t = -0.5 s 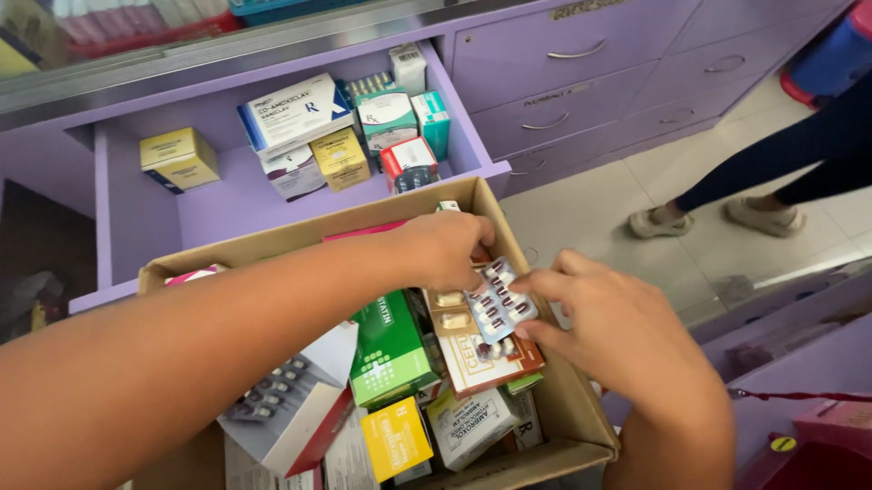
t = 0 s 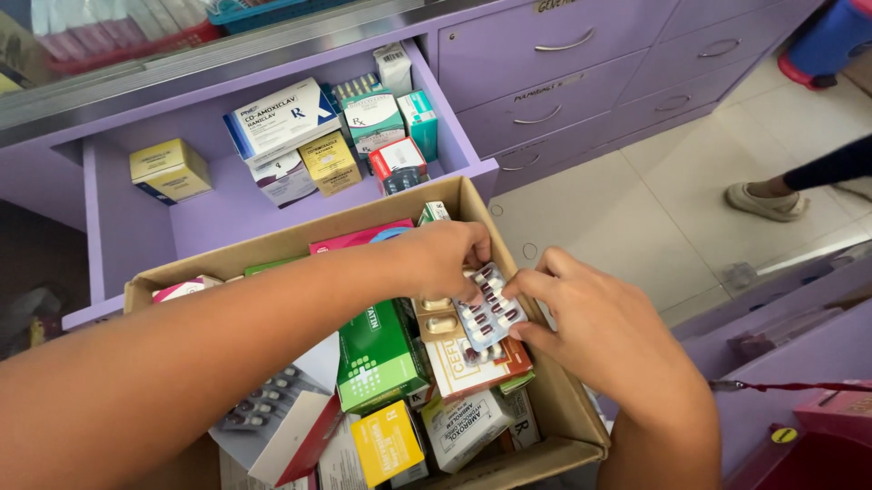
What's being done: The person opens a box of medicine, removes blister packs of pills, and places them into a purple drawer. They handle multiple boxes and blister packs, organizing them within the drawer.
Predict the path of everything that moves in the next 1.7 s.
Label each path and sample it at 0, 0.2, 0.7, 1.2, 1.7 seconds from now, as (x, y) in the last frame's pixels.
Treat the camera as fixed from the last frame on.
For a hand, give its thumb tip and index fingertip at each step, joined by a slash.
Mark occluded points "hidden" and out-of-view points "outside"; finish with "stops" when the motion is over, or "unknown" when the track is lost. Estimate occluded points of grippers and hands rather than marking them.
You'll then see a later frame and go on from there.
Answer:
blister pack of maroon and white capsules: (488, 306) (481, 306) (477, 288) (267, 387) (123, 485)
left hand: (476, 305)/(480, 261) (474, 297)/(478, 257) (465, 280)/(466, 246) (196, 418)/(185, 365) outside
right hand: (508, 328)/(510, 294) (512, 327)/(508, 294) (506, 319)/(507, 266) (356, 354)/(342, 321) (187, 437)/(182, 424)

